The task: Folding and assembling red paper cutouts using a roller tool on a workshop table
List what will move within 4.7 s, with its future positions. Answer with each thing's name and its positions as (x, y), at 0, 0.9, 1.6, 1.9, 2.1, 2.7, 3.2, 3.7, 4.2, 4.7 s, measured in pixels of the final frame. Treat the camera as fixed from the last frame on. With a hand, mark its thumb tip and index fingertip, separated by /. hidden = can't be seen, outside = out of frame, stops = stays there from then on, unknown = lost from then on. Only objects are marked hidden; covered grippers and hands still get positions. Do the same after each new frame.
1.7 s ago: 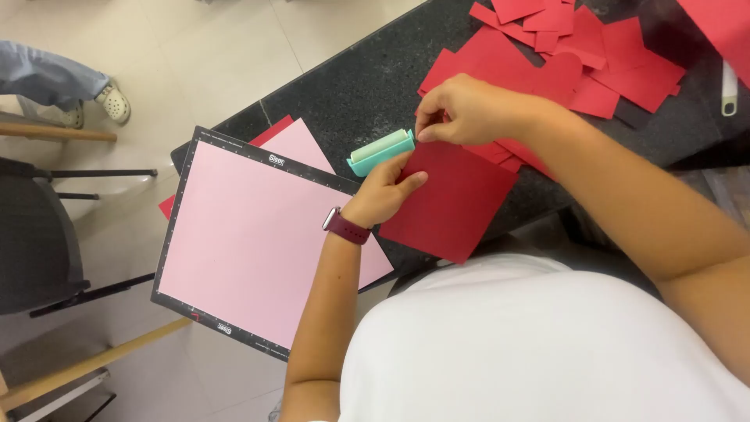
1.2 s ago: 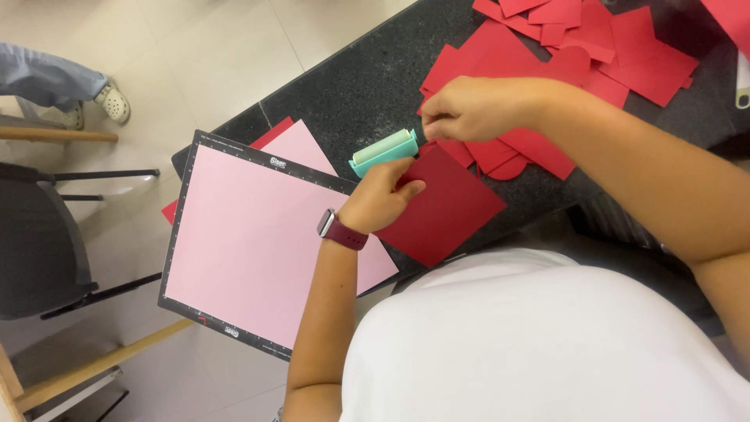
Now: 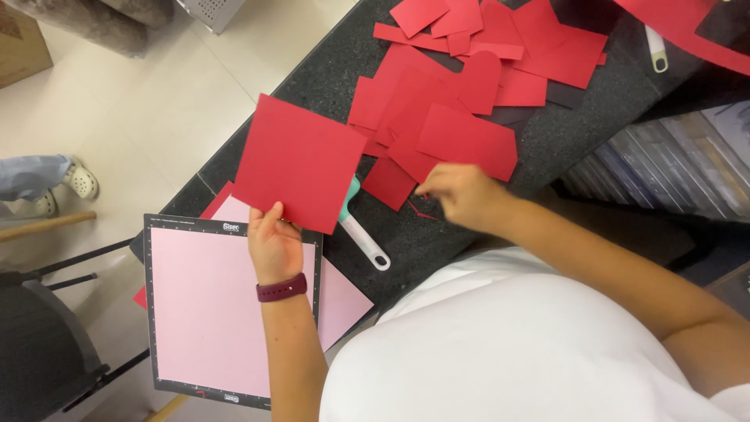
large red square card: (300, 163) (313, 165) (304, 165) (304, 167) (307, 164) (369, 193) (456, 187) (448, 184) (445, 185) (423, 177)
red paper heart: (475, 82) (446, 120) (482, 121) stops
large red tabbed cutout: (412, 73) (412, 73) (412, 73) (412, 73) (412, 73) (475, 26) (482, 38) (489, 35) (500, 35) (535, 6)
left hand: (277, 201)/(266, 181) (291, 201)/(278, 173) (288, 203)/(270, 175) (288, 205)/(271, 177) (288, 200)/(274, 175) (337, 201)/(321, 170) (414, 181)/(418, 160) (406, 180)/(407, 158) (404, 181)/(408, 161) (385, 193)/(381, 174)
right hand: (432, 189)/(420, 194) (457, 140)/(444, 133) (536, 90)/(584, 7) (523, 81)/(557, 18) (455, 102)/(455, 62) (506, 68)/(511, 40) (485, 83)/(493, 57) (488, 88)/(496, 70) (497, 85)/(511, 61) (530, 59)/(544, 40)

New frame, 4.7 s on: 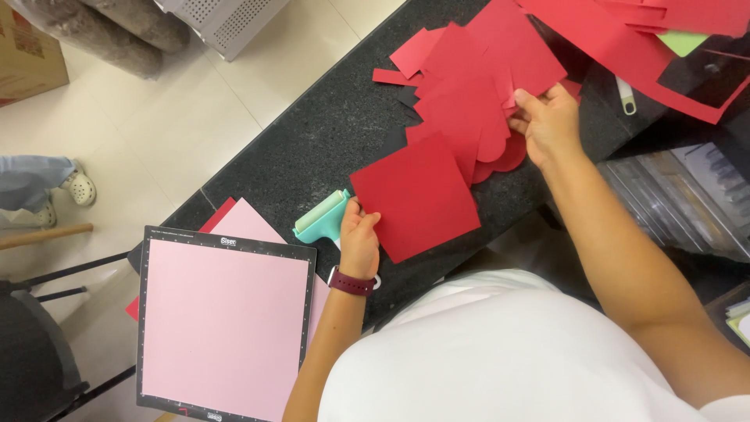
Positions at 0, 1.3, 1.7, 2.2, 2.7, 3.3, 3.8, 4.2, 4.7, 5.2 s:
large red square card: (415, 197) (327, 189) (300, 197) (303, 199) (318, 204) (385, 230) (446, 226) (441, 230) (441, 235) (442, 236)
red paper heart: (490, 138) (453, 169) (498, 135) stops
large red tabbed cutout: (516, 49) (514, 75) stops
red rectangular cutout with tapered tab: (440, 195) (440, 195) (440, 195) (432, 176) (514, 152) (463, 134) (423, 167) (415, 180) (418, 179) (423, 182)
left hand: (379, 211)/(376, 193) (278, 219)/(291, 207) (252, 228)/(262, 214) (254, 230)/(265, 215) (278, 230)/(285, 235) (349, 229)/(354, 205) (401, 191)/(410, 186) (398, 191)/(413, 187) (397, 195)/(413, 193) (397, 199)/(413, 197)
right hand: (515, 94)/(527, 78) (469, 166)/(467, 145) (461, 172)/(470, 156) (447, 205)/(442, 185) (538, 135)/(537, 124) (470, 159)/(480, 112) (427, 195)/(435, 141) (422, 194)/(411, 169) (419, 196)/(412, 177) (424, 191)/(415, 171)

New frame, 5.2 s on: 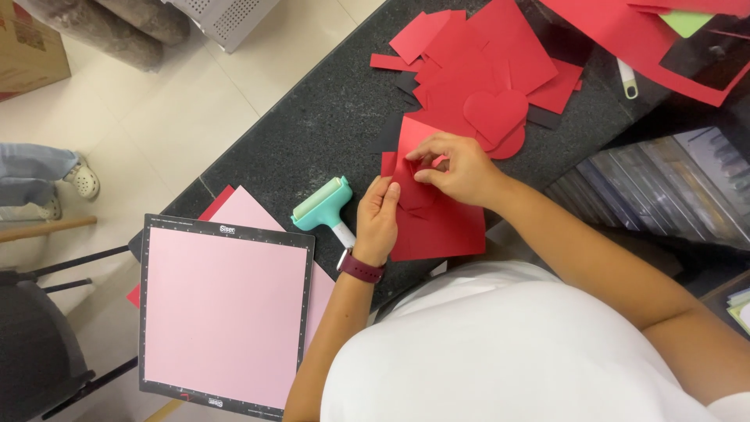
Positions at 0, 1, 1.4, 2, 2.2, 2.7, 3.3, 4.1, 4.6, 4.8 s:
large red square card: (436, 220) (426, 201) (385, 182) (315, 191) (320, 198) (309, 210) (343, 170) (333, 94) stops
red paper heart: (496, 115) (496, 115) (496, 115) (496, 115) (496, 115) (496, 115) (496, 115) (496, 115) (496, 115) (462, 77)
red rectangular cutout with tapered tab: (416, 164) (399, 144) (492, 80) (483, 98) (483, 98) (428, 96) (452, 81) (425, 100) (410, 107) (405, 114)
small red rectangular cutout: (417, 139) (417, 139) (417, 139) (417, 139) (417, 139) (417, 139) (417, 139) (337, 117) (322, 116) (323, 118)
left hand: (392, 183)/(408, 181) (369, 171)/(382, 182) (363, 193)/(330, 157) (283, 211)/(247, 193) (286, 215)/(253, 198) (278, 231)/(248, 216) (313, 193)/(284, 162) (296, 125)/(310, 118) (325, 147)/(304, 123) (318, 141)/(301, 117)
right hand: (418, 175)/(409, 155) (436, 104)/(434, 75) (522, 53)/(538, 27) (484, 100)/(501, 53) (422, 190)/(422, 116) (443, 128)/(439, 94) (472, 123)/(453, 89) (377, 126)/(362, 98) (382, 158)/(363, 111) (463, 113)/(462, 73)

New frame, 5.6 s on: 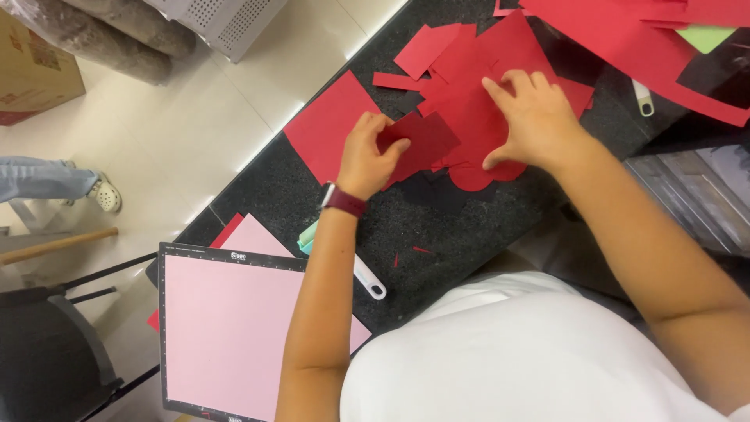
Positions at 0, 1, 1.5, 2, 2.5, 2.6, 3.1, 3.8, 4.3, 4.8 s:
red rectangular cutout with tapered tab: (418, 143) (316, 136) (338, 135) (341, 126) stops
red card with two slits: hidden (474, 97) (467, 116) (377, 133) (398, 143) (397, 147) (398, 161) (411, 198) (402, 191) (400, 212)
left hand: (406, 139)/(395, 137) (318, 158)/(292, 143) (345, 161)/(301, 136) (367, 144)/(343, 113) (381, 160)/(369, 143) (371, 161)/(368, 144) (386, 175)/(373, 147) (391, 192)/(388, 167) (369, 181)/(388, 171) (407, 204)/(398, 188)
right hand: (484, 170)/(488, 79) (363, 129)/(352, 97) (494, 138)/(473, 71) (428, 103)/(407, 80) (440, 129)/(436, 116) (439, 136)/(435, 116) (427, 148)/(421, 130) (429, 181)/(409, 144) (421, 166)/(417, 139) (410, 178)/(408, 163)

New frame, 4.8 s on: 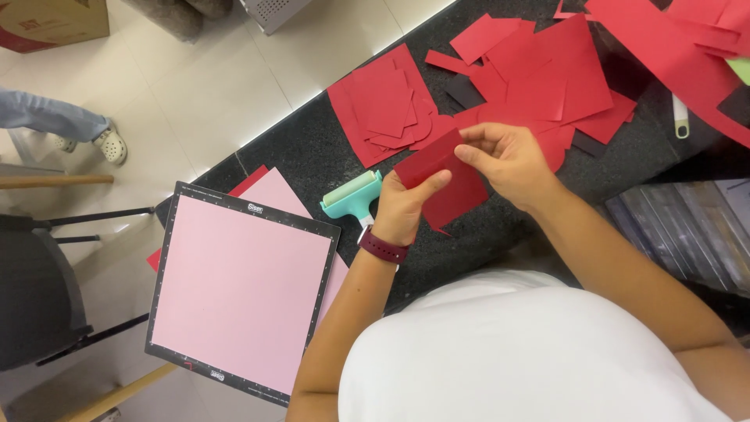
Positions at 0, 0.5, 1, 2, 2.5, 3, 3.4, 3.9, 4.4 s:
red card with two slits: (443, 178) (442, 181) (440, 187) (436, 187) (439, 169) (439, 172) (433, 157) (435, 158) (446, 155)
left hand: (453, 170)/(445, 154) (447, 168)/(443, 157) (443, 175)/(440, 166) (417, 168)/(423, 167) (415, 172)/(421, 167) (438, 191)/(426, 161) (423, 173)/(412, 143) (420, 167)/(420, 150) (437, 171)/(424, 168)
right hand: (456, 149)/(455, 135) (456, 149)/(453, 161) (453, 155)/(453, 166) (441, 188)/(454, 166) (459, 161)/(473, 148) (458, 161)/(467, 152) (450, 167)/(479, 101) (447, 165)/(456, 140) (461, 155)/(471, 136)

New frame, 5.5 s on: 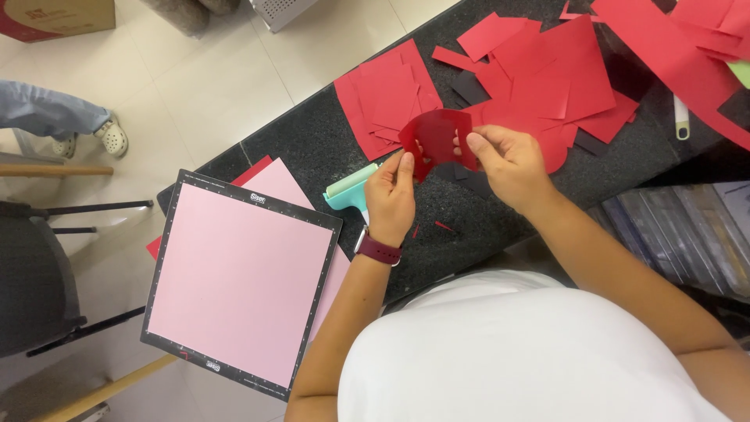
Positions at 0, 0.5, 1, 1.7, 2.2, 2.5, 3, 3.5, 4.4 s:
red card with two slits: (438, 138) (444, 138) (443, 138) (451, 155) (447, 149) (447, 158) (435, 141) (377, 108) (388, 92)
small red paper rectangle: hidden hidden hidden hidden hidden hidden hidden (475, 127) (539, 100)
left hand: (406, 159)/(414, 154) (419, 154)/(424, 141) (439, 160)/(425, 143) (419, 163)/(429, 159) (429, 170)/(427, 146) (440, 171)/(443, 151) (408, 157)/(404, 147) (370, 136)/(344, 113) (393, 110)/(370, 77)
right hand: (465, 132)/(457, 137) (465, 130)/(458, 143) (461, 139)/(458, 160) (483, 136)/(474, 143) (473, 148)/(462, 133) (463, 167)/(450, 154) (467, 149)/(466, 134) (503, 152)/(519, 104) (553, 96)/(551, 89)

